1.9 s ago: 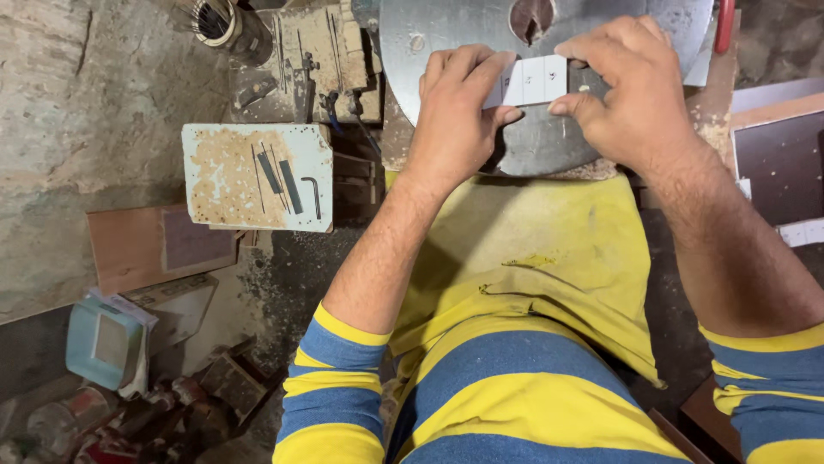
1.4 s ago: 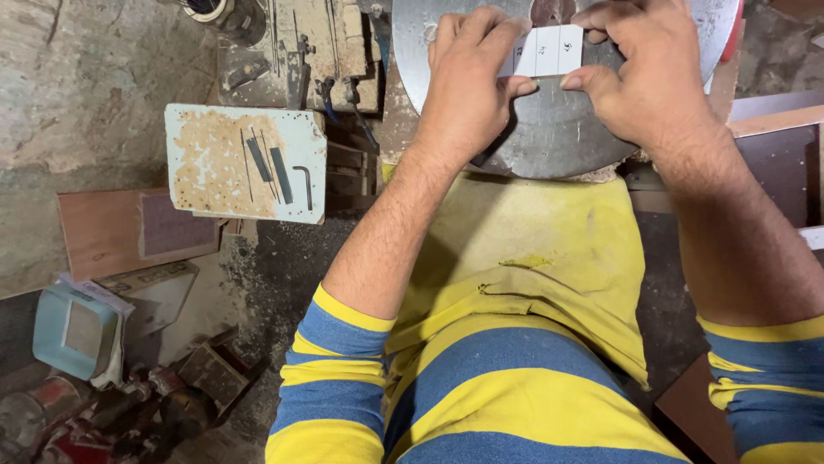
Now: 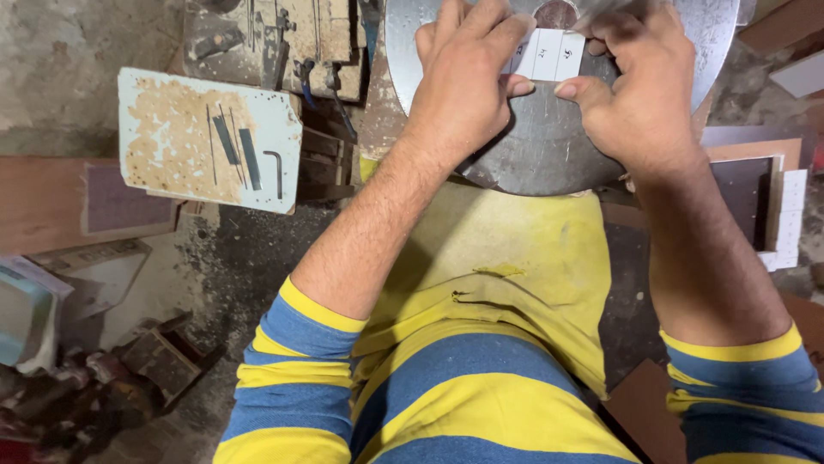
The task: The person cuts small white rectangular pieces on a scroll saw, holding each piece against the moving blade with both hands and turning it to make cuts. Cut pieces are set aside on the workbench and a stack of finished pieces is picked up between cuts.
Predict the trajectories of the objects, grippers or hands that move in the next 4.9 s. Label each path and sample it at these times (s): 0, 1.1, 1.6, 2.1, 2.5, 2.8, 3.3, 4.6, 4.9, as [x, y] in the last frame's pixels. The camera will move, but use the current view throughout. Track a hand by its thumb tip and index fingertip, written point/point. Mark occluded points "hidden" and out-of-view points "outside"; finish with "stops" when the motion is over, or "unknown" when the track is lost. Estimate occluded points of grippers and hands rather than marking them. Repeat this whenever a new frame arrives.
white numbered rectangular strip: [547, 55] [553, 52] [556, 45] [558, 42] [559, 38] [562, 33] [564, 23] outside [535, 65]
left hand: [524, 86]/[529, 25] [530, 75]/[538, 13] [534, 71]/[539, 11] [536, 69]/[541, 11] [541, 64]/[547, 7] [542, 59]/[546, 6] [538, 54]/outside [546, 25]/outside [520, 99]/[522, 34]
right hand: [571, 88]/[586, 43] [577, 87]/[593, 44] [578, 79]/[592, 24] [581, 75]/[598, 26] [580, 74]/[605, 24] [584, 65]/[611, 19] [588, 61]/[602, 15] [588, 41]/[607, 5] [588, 88]/[615, 43]

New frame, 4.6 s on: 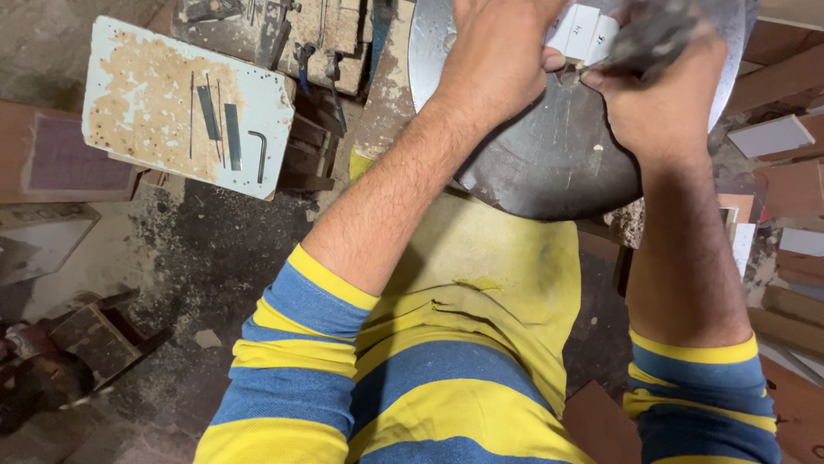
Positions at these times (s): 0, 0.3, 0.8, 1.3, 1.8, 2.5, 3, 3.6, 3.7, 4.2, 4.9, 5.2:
white numbered rectangular strip: [579, 32] [541, 90] [550, 120] [560, 105] [564, 92] [567, 90] [572, 84] [574, 81] [574, 79] [577, 72] [579, 65] [579, 63]
left hand: [556, 54]/[574, 3] [523, 120]/[534, 58] [529, 152]/[537, 74] [529, 130]/[541, 67] [532, 117]/[546, 54] [529, 112]/[543, 51] [535, 102]/[551, 45] [536, 101]/[549, 41] [536, 100]/[550, 40] [540, 95]/[553, 35] [543, 85]/[557, 23] [545, 84]/[558, 20]
right hand: [591, 76]/[615, 45] [585, 120]/[617, 82] [550, 160]/[584, 100] [565, 138]/[590, 88] [570, 124]/[589, 85] [573, 120]/[594, 83] [578, 117]/[594, 75] [581, 114]/[598, 75] [581, 111]/[597, 70] [576, 102]/[605, 60] [581, 96]/[614, 53] [577, 94]/[610, 50]

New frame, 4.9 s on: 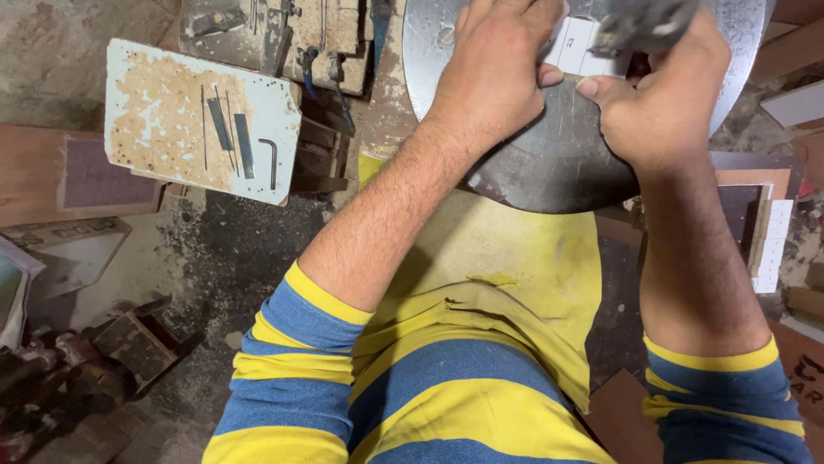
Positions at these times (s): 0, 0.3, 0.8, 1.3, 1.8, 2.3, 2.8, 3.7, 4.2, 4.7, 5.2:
white numbered rectangular strip: [586, 48] [586, 45] [586, 39] [589, 33] [590, 29] [572, 13] [574, 98] [580, 79] stops
left hand: [549, 72]/[560, 5] [551, 70]/[561, 2] [549, 64]/[558, 4] [551, 55]/outside [553, 50]/[557, 8] [549, 41]/outside [534, 118]/[551, 53] [539, 105]/[553, 40] [538, 101]/[556, 39] [540, 103]/[555, 44] [540, 96]/[560, 34]
right hand: [590, 80]/[623, 31] [586, 78]/[619, 29] [590, 73]/[617, 30] [588, 69]/[616, 36] [593, 66]/[616, 32] [591, 63]/[624, 32] [561, 147]/[595, 74] [576, 113]/[598, 68] [579, 112]/[600, 66] [580, 115]/[597, 67] [581, 115]/[603, 63]

